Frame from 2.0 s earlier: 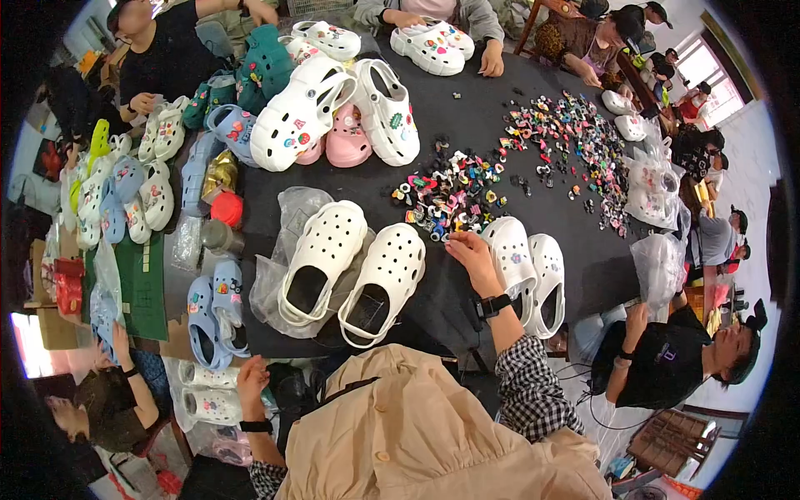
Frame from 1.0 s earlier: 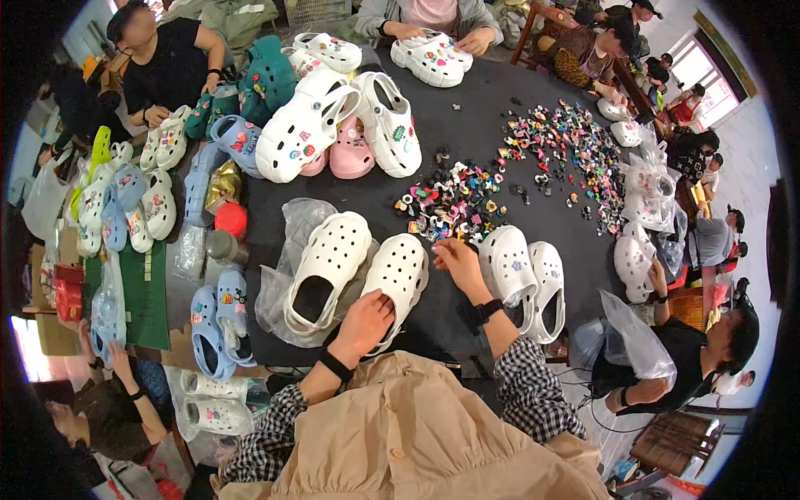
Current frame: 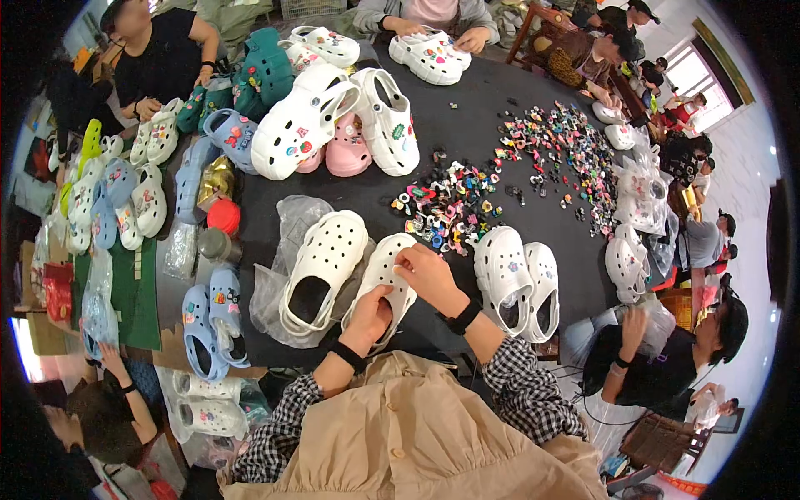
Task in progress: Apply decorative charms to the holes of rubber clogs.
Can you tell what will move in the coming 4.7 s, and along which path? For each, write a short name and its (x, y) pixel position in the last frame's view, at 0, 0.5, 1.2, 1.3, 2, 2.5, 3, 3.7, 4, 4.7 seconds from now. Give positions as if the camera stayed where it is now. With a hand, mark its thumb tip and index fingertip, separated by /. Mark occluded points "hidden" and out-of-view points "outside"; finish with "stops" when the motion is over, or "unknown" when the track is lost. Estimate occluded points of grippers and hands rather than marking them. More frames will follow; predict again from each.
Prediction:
rainbow charm: hidden hidden hidden hidden hidden hidden (412, 225) (404, 262) (399, 272) (394, 271)
right hand: (398, 269)/(401, 263) (397, 271)/(399, 267) (447, 222)/(446, 216) (446, 220)/(445, 215) (465, 218)/(466, 215) (429, 207)/(425, 198) (417, 226)/(417, 218) (410, 263)/(413, 255) (398, 269)/(401, 264) (396, 268)/(372, 229)

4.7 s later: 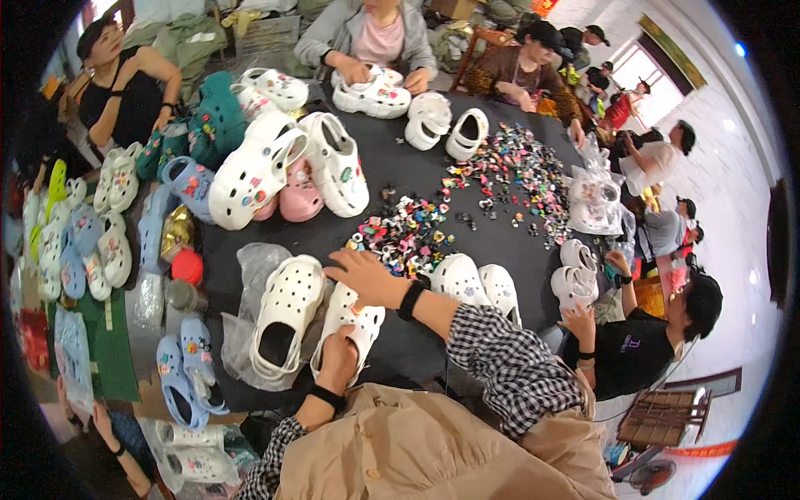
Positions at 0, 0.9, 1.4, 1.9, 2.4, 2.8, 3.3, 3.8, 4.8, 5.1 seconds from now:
small purple charm: hidden hidden hidden hidden hidden hidden (389, 245) (325, 289) hidden hidden
left hand: (351, 326)/(358, 318) (342, 336)/(344, 328) (344, 331)/(347, 321) (346, 331)/(349, 322) (344, 335)/(351, 327) (303, 344)/(314, 329) (256, 343)/(268, 331) (287, 309)/(289, 301) (292, 310)/(292, 318) (297, 318)/(295, 317)
right hand: (356, 305)/(329, 271) (352, 322)/(333, 285) (353, 320)/(327, 284) (351, 317)/(333, 286) (397, 262)/(394, 253) (411, 245)/(408, 238) (395, 246)/(386, 241) (328, 294)/(325, 287) (307, 293)/(291, 253) (308, 299)/(291, 259)

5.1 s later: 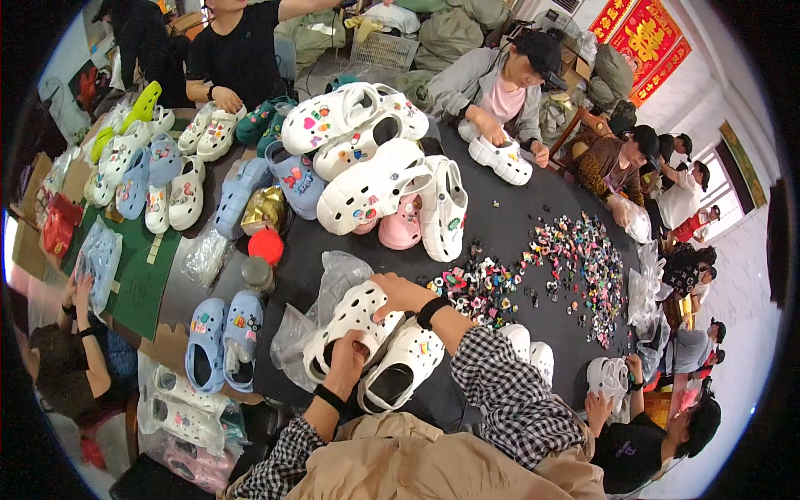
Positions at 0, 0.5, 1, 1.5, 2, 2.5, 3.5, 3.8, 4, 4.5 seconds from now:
left hand: (360, 333)/(359, 331) (366, 337)/(366, 333) (363, 339)/(362, 343) (363, 333)/(365, 341) (369, 345)/(373, 345) (370, 348)/(375, 352) (368, 351)/(369, 352) (361, 347)/(365, 346) (353, 336)/(363, 336) (355, 371)/(352, 362)
right hand: (377, 320)/(372, 278) (381, 324)/(376, 281) (378, 326)/(376, 284) (381, 325)/(377, 281) (380, 330)/(381, 321) (385, 330)/(378, 308) (380, 333)/(374, 293) (376, 333)/(369, 294) (372, 326)/(371, 292) (402, 386)/(400, 376)

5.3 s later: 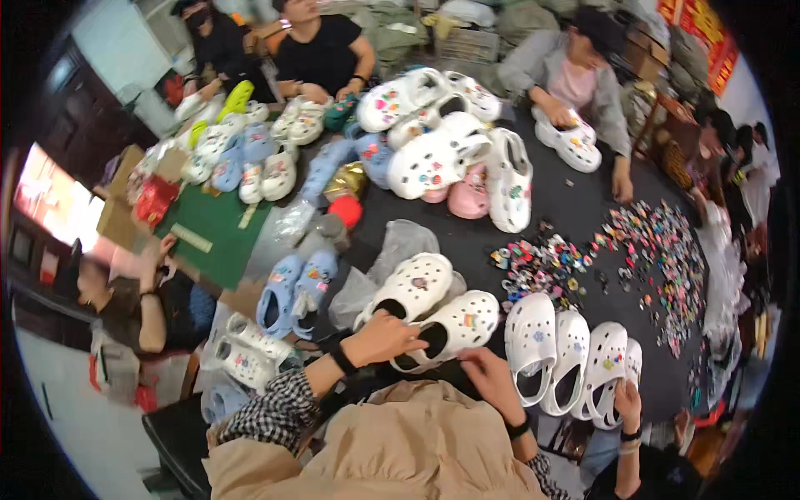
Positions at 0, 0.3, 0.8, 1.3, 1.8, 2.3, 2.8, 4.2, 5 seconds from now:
white clog with rainbow charm: (450, 329) (420, 338) (254, 259) (248, 241) stops
white clog with purple charm: (406, 290) (376, 297) (230, 301) (232, 270) stops
clear plastic bag: (385, 262) (385, 262) (385, 262) (385, 262) (395, 288) (446, 310) (443, 289) (408, 324) (415, 277)
rainbow charm: (470, 321) (454, 313) hidden hidden hidden hidden hidden hidden hidden
small purple charm: (419, 284) (398, 280) hidden hidden hidden hidden hidden hidden hidden
left hand: (415, 352)/(406, 341) (405, 328)/(393, 323) (207, 258)/(208, 260) (247, 262)/(247, 257) (301, 276)/(307, 270) (422, 290)/(442, 294) (374, 250)/(385, 236) (389, 317)/(416, 286) (386, 272)/(384, 272)
right hand: (459, 365)/(456, 355) (512, 356)/(508, 352) (535, 350)/(530, 347) (491, 359)/(489, 355) (412, 324)/(420, 321) (494, 325)/(502, 313) (525, 315)/(527, 295) (446, 309)/(438, 282) (412, 313)/(437, 286)

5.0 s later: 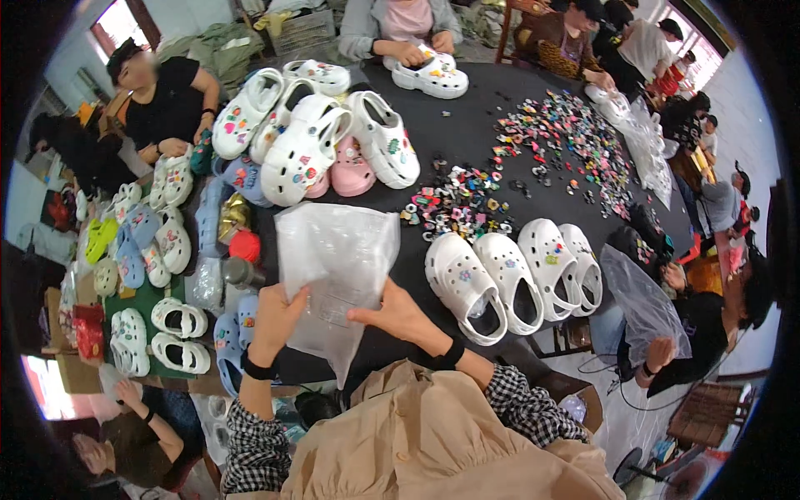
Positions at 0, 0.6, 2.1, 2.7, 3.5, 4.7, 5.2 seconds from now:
clear plastic bag: (335, 278) (325, 296) (302, 371) (234, 342) hidden hidden hidden
white clog with blue flower charm: (464, 286) (464, 286) (464, 286) (464, 286) (464, 286) (469, 286) (482, 294)
white clog with blue flower charm: (509, 281) (509, 281) (509, 281) (509, 281) (509, 281) (514, 277) (537, 287)
left hand: (305, 288)/(304, 287) (260, 286)/(269, 275) (292, 367)/(277, 337) (240, 362)/(226, 349) (187, 353)/(186, 353) (197, 322)/(194, 311) (365, 314)/(369, 302)
right hand: (350, 313)/(361, 274) (380, 308)/(353, 302) (310, 361)/(297, 335) (238, 339)/(235, 336) (337, 326)/(335, 321) (488, 307)/(513, 291) (471, 298)/(493, 279)

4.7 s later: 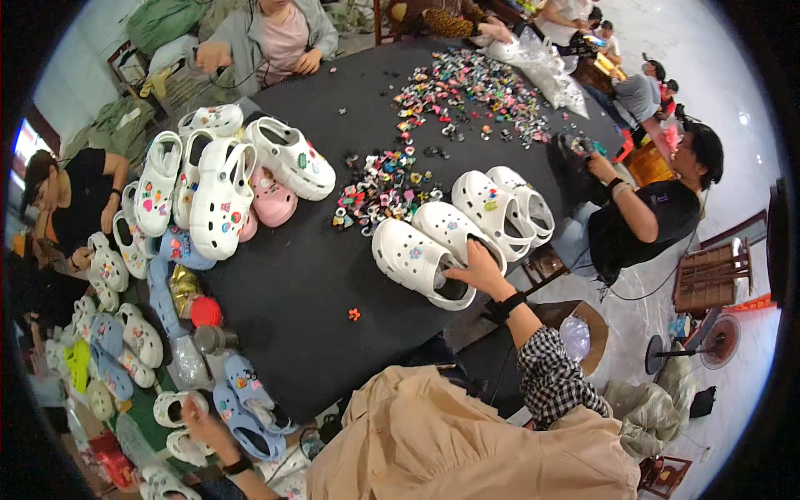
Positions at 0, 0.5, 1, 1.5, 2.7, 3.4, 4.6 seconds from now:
white clog with blue flower charm: (420, 262) (409, 267) (407, 271) (289, 310) (297, 334) (285, 310) (287, 312)
white clog with blue flower charm: (459, 236) (462, 239) (469, 245) (363, 277) (327, 318) (327, 318) (323, 308)
orange flower charm: (354, 314) hidden hidden hidden (371, 328) (362, 323) (348, 310)
left hand: (195, 407)/(188, 398) (339, 329)/(337, 316) (309, 310)/(308, 312) (231, 332)/(233, 328) (364, 339)/(366, 337) (322, 336)/(307, 324) (341, 317)/(340, 325)
right hand: (449, 273)/(466, 249) (429, 272)/(442, 246) (425, 272)/(431, 261) (323, 318)/(326, 306) (384, 319)/(374, 314) (369, 319)/(363, 323) (351, 308)/(351, 303)

